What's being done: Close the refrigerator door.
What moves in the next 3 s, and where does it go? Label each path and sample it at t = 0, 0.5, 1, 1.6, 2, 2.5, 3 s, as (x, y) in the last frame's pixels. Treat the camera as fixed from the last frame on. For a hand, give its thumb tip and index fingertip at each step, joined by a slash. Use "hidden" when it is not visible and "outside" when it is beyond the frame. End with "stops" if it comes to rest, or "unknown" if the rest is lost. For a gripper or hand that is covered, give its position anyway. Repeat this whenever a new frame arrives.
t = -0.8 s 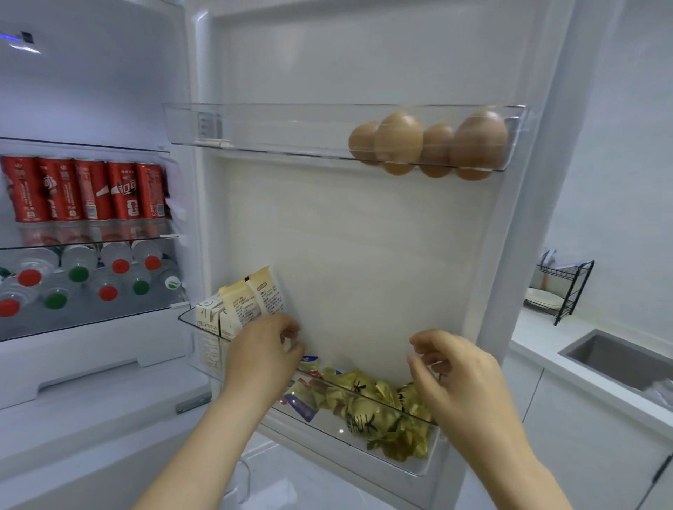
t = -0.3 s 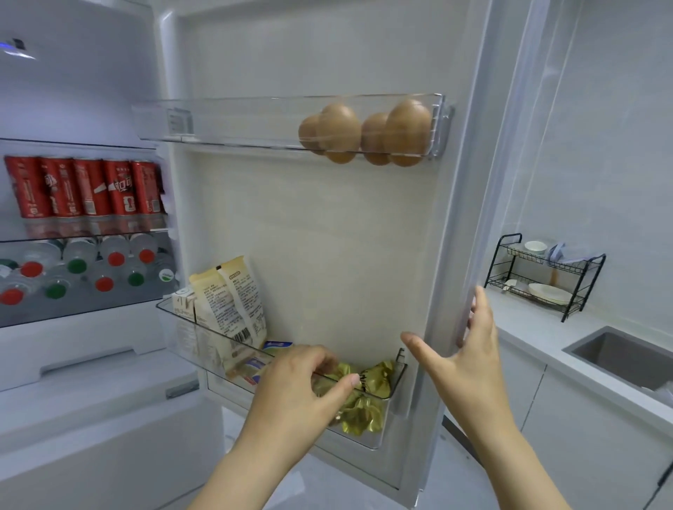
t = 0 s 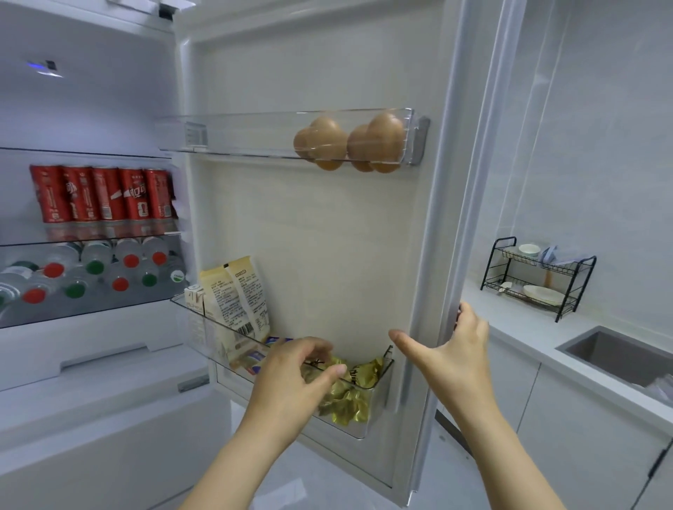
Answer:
white refrigerator door: (321, 242) (247, 273) outside outside outside (25, 191) (44, 191)
left hand: (345, 363)/(337, 346) outside/(138, 479) outside outside outside outside outside
right hand: (391, 334)/(453, 297) (253, 425)/(370, 381) outside/(14, 478) outside outside outside outside

